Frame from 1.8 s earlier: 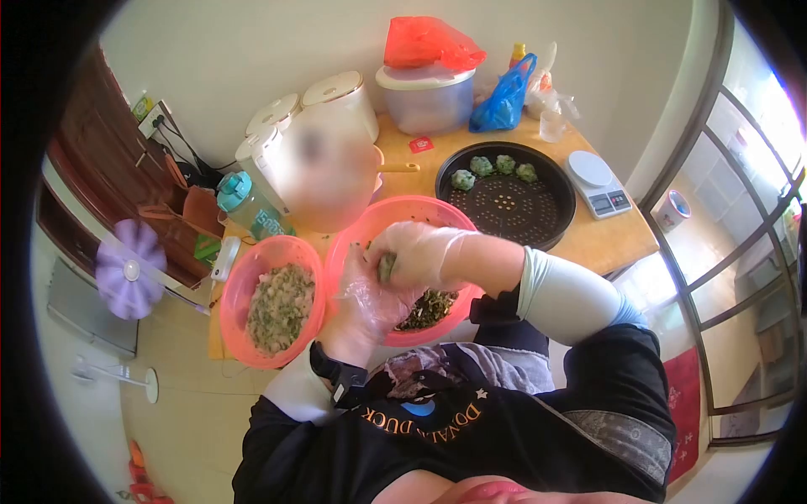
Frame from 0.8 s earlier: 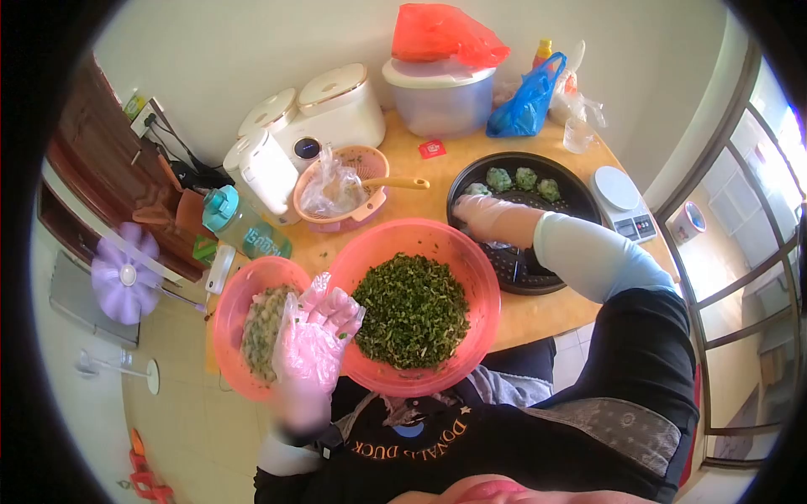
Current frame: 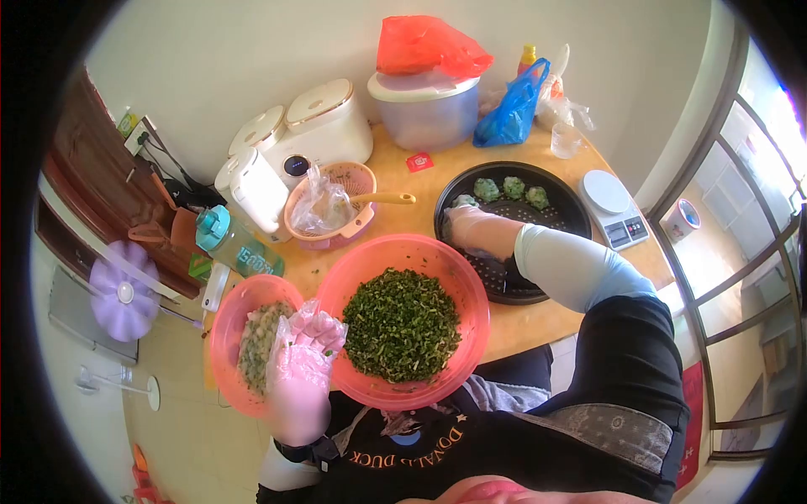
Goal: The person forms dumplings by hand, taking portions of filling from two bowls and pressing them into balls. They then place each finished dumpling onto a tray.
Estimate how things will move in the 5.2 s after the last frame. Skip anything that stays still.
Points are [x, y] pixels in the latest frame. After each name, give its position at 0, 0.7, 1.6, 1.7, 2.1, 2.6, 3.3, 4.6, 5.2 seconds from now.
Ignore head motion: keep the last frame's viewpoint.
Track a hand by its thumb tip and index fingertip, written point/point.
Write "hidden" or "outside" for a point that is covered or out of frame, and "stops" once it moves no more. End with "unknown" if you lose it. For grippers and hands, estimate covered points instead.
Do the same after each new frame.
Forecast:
pale green speckled dumpling dough portion: hidden hidden hidden hidden hidden [262, 331] [218, 351] [353, 351] [349, 357]
left hand: [279, 326]/[313, 308] [224, 328]/[242, 304] [272, 386]/[276, 350] [273, 377]/[278, 356] [272, 364]/[272, 351] [259, 338]/[267, 333] [199, 335]/[209, 341] [331, 325]/[356, 311] [337, 342]/[346, 307]
right hand: [464, 244]/[456, 229] [469, 249]/[476, 250] [401, 389]/[385, 345] [402, 389]/[385, 346] [406, 385]/[396, 350] [409, 382]/[404, 353] [389, 382]/[386, 345] [372, 361]/[352, 343] [345, 358]/[351, 351]

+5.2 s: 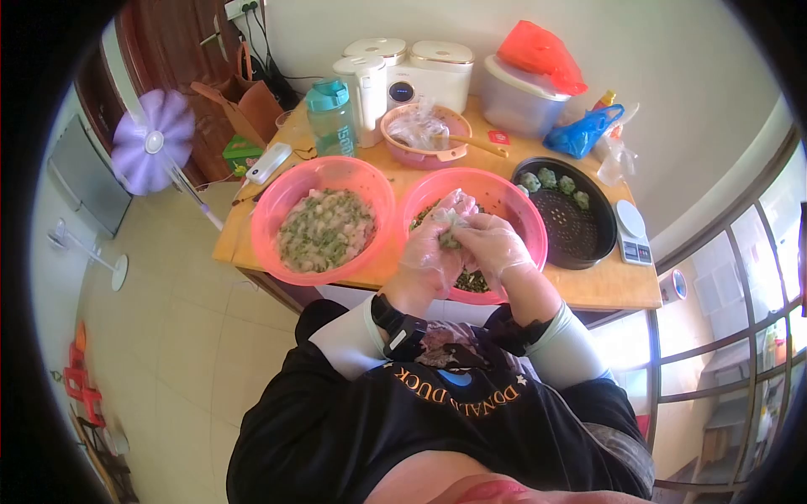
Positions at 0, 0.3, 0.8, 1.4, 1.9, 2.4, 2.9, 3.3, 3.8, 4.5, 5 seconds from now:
pale green speckled dumpling dough portion: [449, 236] [451, 237] [448, 238] [443, 235] [438, 234] [433, 232] [427, 231] [430, 227] [429, 228] [422, 224] [421, 227]
left hand: [449, 217]/[459, 197] [450, 221]/[458, 195] [445, 219]/[459, 194] [433, 209]/[450, 189] [421, 199]/[465, 185] [390, 192]/[444, 169] [373, 196]/[440, 175] [374, 195]/[441, 190] [380, 196]/[449, 190] [370, 197]/[432, 182] [376, 199]/[437, 184]
right hand: [454, 231]/[451, 232] [453, 232]/[448, 235] [454, 235]/[449, 232] [467, 207]/[459, 199] [418, 226]/[428, 172] [409, 248]/[409, 177] [414, 253]/[417, 175] [441, 265]/[433, 184] [451, 296]/[434, 220] [434, 286]/[443, 224] [426, 296]/[430, 219]

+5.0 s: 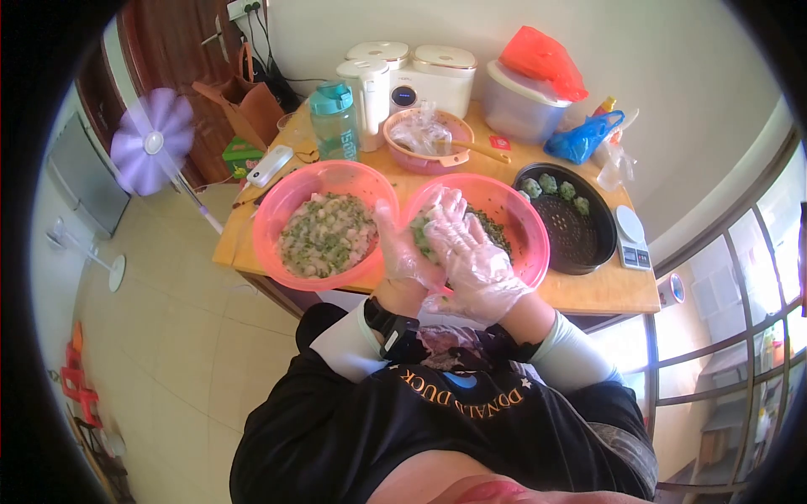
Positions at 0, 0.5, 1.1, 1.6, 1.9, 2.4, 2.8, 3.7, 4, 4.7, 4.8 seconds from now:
pale green speckled dumpling dough portion: [426, 233] [428, 233] [419, 228] [446, 231] [451, 231] [448, 229] [450, 230] [449, 227] [448, 228] stops
pinch of chopped green filling: hidden hidden hidden [482, 208] [453, 223] [449, 225] [450, 227] [452, 224] [449, 226] [450, 233] [447, 233]
left hand: [381, 205]/[443, 190] [373, 201]/[434, 193] [366, 202]/[421, 186] [415, 196]/[449, 191] [441, 199]/[461, 190] [438, 194]/[456, 185] [434, 198]/[456, 188] [447, 201]/[458, 199] [442, 199]/[453, 196] [449, 200]/[461, 199] [447, 200]/[459, 201]
right hand: [431, 302]/[436, 226] [467, 234]/[460, 187] [477, 282]/[465, 264] [475, 235]/[472, 223] [467, 225]/[455, 211] [472, 218]/[465, 210] [469, 222]/[466, 216] [456, 248]/[451, 235] [458, 253]/[457, 231] [458, 249]/[457, 216] [449, 253]/[448, 220]

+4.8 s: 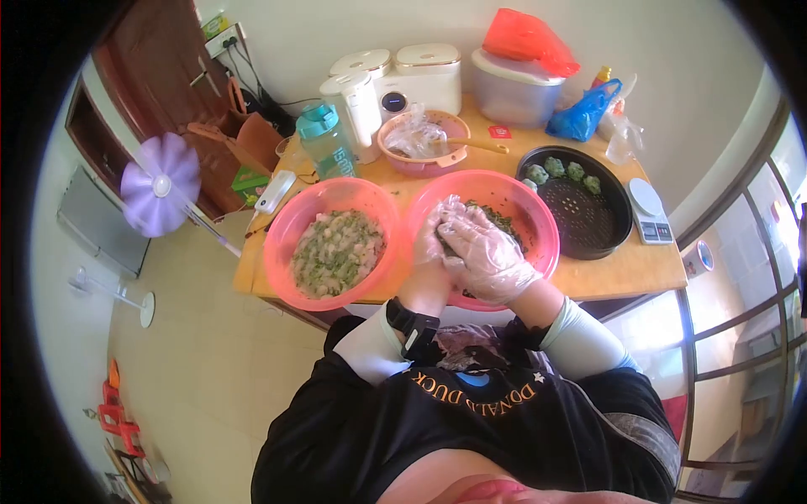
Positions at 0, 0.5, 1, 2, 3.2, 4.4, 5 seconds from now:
pale green speckled dumpling dough portion: [445, 239] [447, 232] [452, 233] [461, 231] [449, 232] stops
pinch of chopped green filling: [445, 238] [447, 230] [452, 232] [462, 230] [449, 231] [457, 236] [451, 232]
right hand: [448, 259]/[442, 225] [468, 238]/[476, 197] [450, 255]/[453, 214] [461, 247]/[457, 223] [458, 249]/[453, 239] [459, 252]/[451, 234] [466, 248]/[458, 236]

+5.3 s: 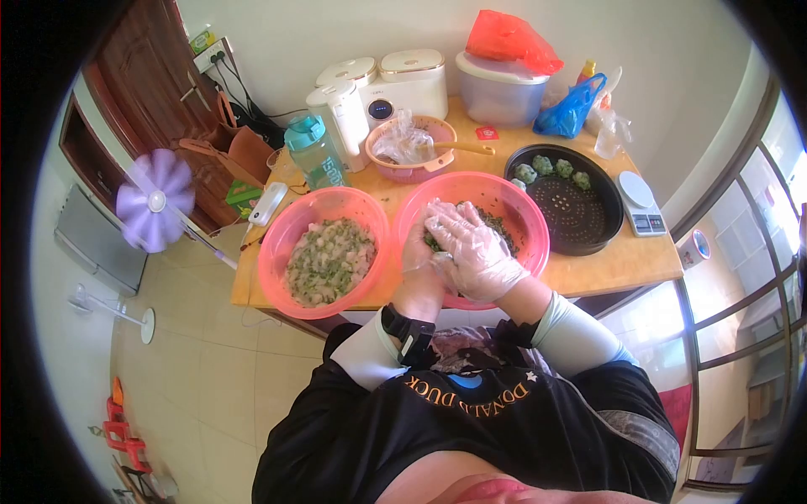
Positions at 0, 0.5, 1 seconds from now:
pale green speckled dumpling dough portion: [432, 238] [436, 235] [500, 203]
left hand: [425, 206]/[440, 205] [425, 201]/[444, 199] [464, 176]/[497, 181]
right hand: [442, 256]/[436, 221] [449, 243]/[438, 207] [524, 181]/[505, 175]

